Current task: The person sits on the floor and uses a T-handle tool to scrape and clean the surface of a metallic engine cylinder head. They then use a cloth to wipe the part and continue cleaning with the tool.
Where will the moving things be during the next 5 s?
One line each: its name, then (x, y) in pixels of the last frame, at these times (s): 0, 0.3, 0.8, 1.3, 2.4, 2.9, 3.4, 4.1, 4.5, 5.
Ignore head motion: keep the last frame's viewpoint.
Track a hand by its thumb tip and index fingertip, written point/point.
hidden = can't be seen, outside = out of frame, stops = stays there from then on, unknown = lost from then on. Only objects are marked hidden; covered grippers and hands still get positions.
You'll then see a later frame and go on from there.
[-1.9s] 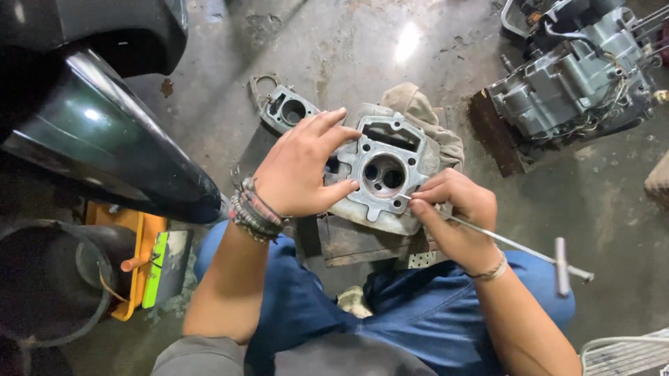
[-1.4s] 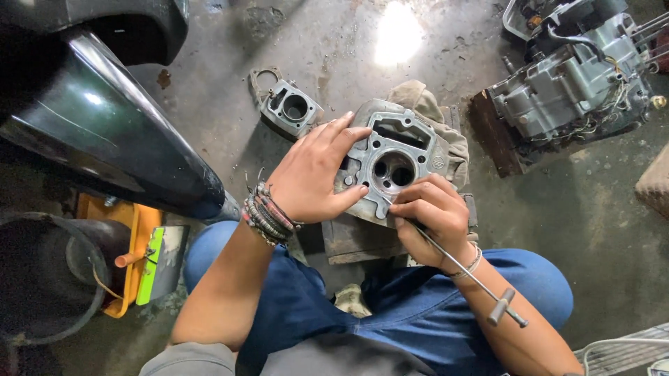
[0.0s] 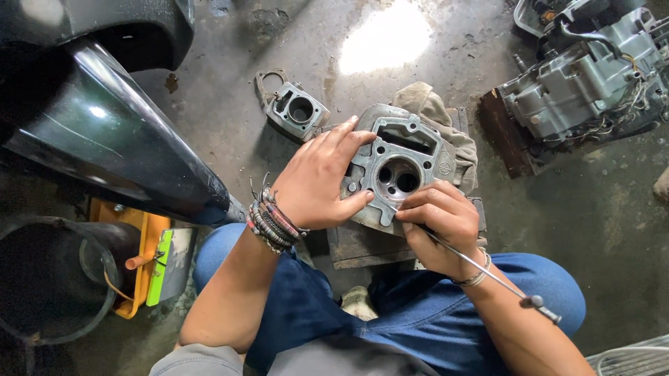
metal T-handle tool: (476, 265) (473, 268) (474, 260) (485, 258) (478, 262) (476, 262) (478, 258) (487, 252) (482, 254) (468, 261)
left hand: (368, 196)/(373, 135) (367, 197)/(372, 135) (368, 196)/(371, 134) (368, 197)/(371, 136) (362, 193)/(372, 136) (353, 190)/(371, 136) stops

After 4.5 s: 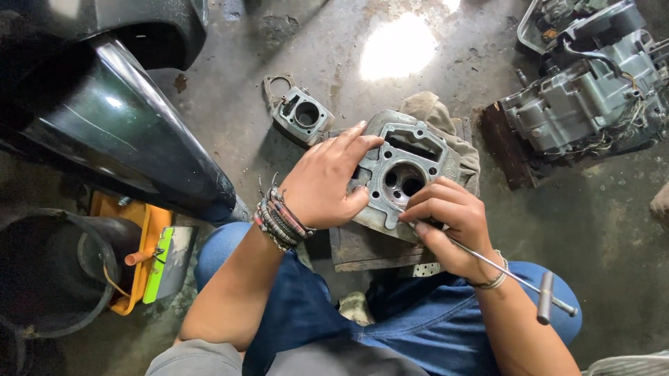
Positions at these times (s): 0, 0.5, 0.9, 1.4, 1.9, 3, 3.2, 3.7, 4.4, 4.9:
metal T-handle tool: (487, 261) (473, 268) (500, 252) (502, 255) (501, 256) (505, 254) (494, 267) (474, 264) (498, 249) (500, 260)

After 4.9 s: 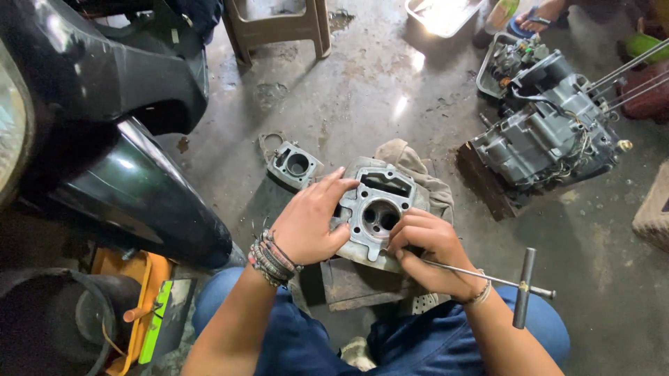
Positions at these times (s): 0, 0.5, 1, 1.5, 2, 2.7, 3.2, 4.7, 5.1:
metal T-handle tool: (471, 274) (456, 285) (468, 277) (470, 277) (489, 267) (486, 269) (490, 266) stops
right hand: (395, 248)/(395, 256) (389, 244)/(387, 248) (399, 244)/(393, 249) (399, 244)/(395, 248) (416, 236)/(412, 241) (417, 232)/(411, 235) (418, 234)/(411, 234) stops

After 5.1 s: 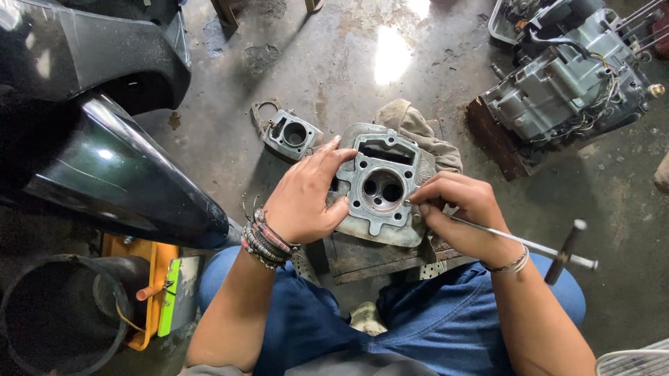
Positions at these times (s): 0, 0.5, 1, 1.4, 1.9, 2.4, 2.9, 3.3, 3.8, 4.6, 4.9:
metal T-handle tool: (502, 234) (503, 238) (502, 244) (507, 239) (498, 231) (500, 230) (494, 230) (508, 201) (501, 199) (488, 213) (487, 205)
metal engine cylinder head: (383, 186) (382, 186) (381, 186) (382, 188) (378, 184) (379, 178) (383, 175) (388, 172) (377, 181) (384, 174) (382, 168)
left hand: (342, 203)/(356, 150) (341, 203)/(355, 151) (341, 203)/(356, 151) (342, 203)/(356, 150) (349, 189)/(352, 148) (339, 157)/(338, 146) (335, 168)/(329, 152) (334, 174)/(331, 146) (321, 172)/(319, 149) (325, 157)/(325, 138) (321, 150)/(322, 134)
right hand: (423, 204)/(414, 203) (424, 206)/(413, 207) (424, 208)/(416, 209) (424, 213)/(416, 214) (424, 209)/(416, 208) (422, 207)/(416, 204) (432, 194)/(425, 189) (436, 182)/(429, 177) (422, 173)/(413, 175) (429, 175)/(421, 169) (423, 175)/(415, 170)

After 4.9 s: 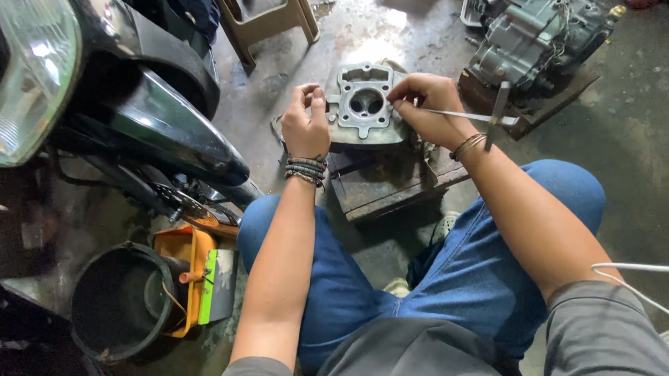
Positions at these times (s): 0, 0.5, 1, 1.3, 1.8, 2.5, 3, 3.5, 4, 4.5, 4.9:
metal T-handle tool: (453, 114) (452, 127) (464, 115) (464, 100) (466, 101) (468, 104) (468, 107) (470, 103) (464, 108) (459, 106) (459, 100)
metal engine cylinder head: (366, 103) (365, 107) (365, 116) (364, 116) (366, 120) (365, 116) (365, 118) (365, 119) (365, 122) stops
left hand: (318, 91)/(319, 88) (334, 94)/(320, 80) (343, 100)/(326, 81) (361, 147)/(341, 82) (361, 154)/(341, 87) (359, 152)/(344, 87) (359, 153)/(344, 90) (360, 153)/(344, 91) (359, 155)/(343, 93) (359, 154)/(344, 96) (361, 157)/(346, 99)
right hand: (398, 104)/(390, 99) (397, 108)/(390, 105) (404, 122)/(394, 117) (403, 121)/(393, 118) (404, 126)/(395, 122) (405, 126)/(396, 120) (404, 126)/(394, 122) (407, 124)/(398, 119) (404, 114)/(396, 108) (404, 108)/(394, 102) (401, 104)/(395, 97)

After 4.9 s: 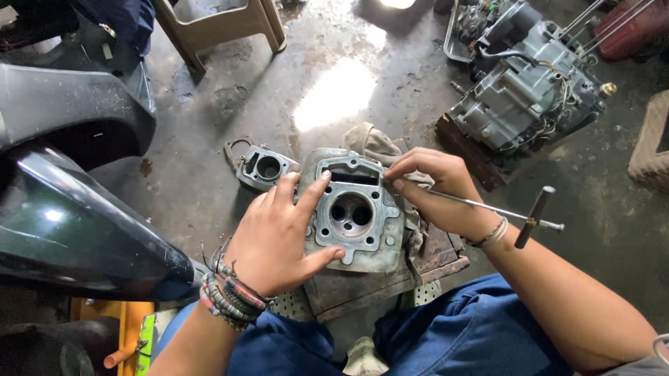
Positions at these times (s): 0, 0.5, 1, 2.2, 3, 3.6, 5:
metal T-handle tool: (474, 204) (465, 205) (457, 210) (448, 223) (448, 213) (432, 215) (479, 271)
metal engine cylinder head: (350, 211) (351, 215) (356, 205) (346, 206) (342, 211) (353, 226) (343, 213)
left hand: (340, 251)/(324, 173) (343, 252)/(325, 170) (354, 222)/(324, 145) (331, 186)/(311, 141) (326, 171)/(316, 136) (338, 206)/(309, 158) (291, 211)/(260, 170)
right hand: (397, 186)/(389, 180) (396, 182)/(387, 175) (400, 176)/(395, 173) (389, 186)/(380, 182) (383, 174)/(375, 173) (392, 167)/(381, 160) (432, 226)/(403, 214)

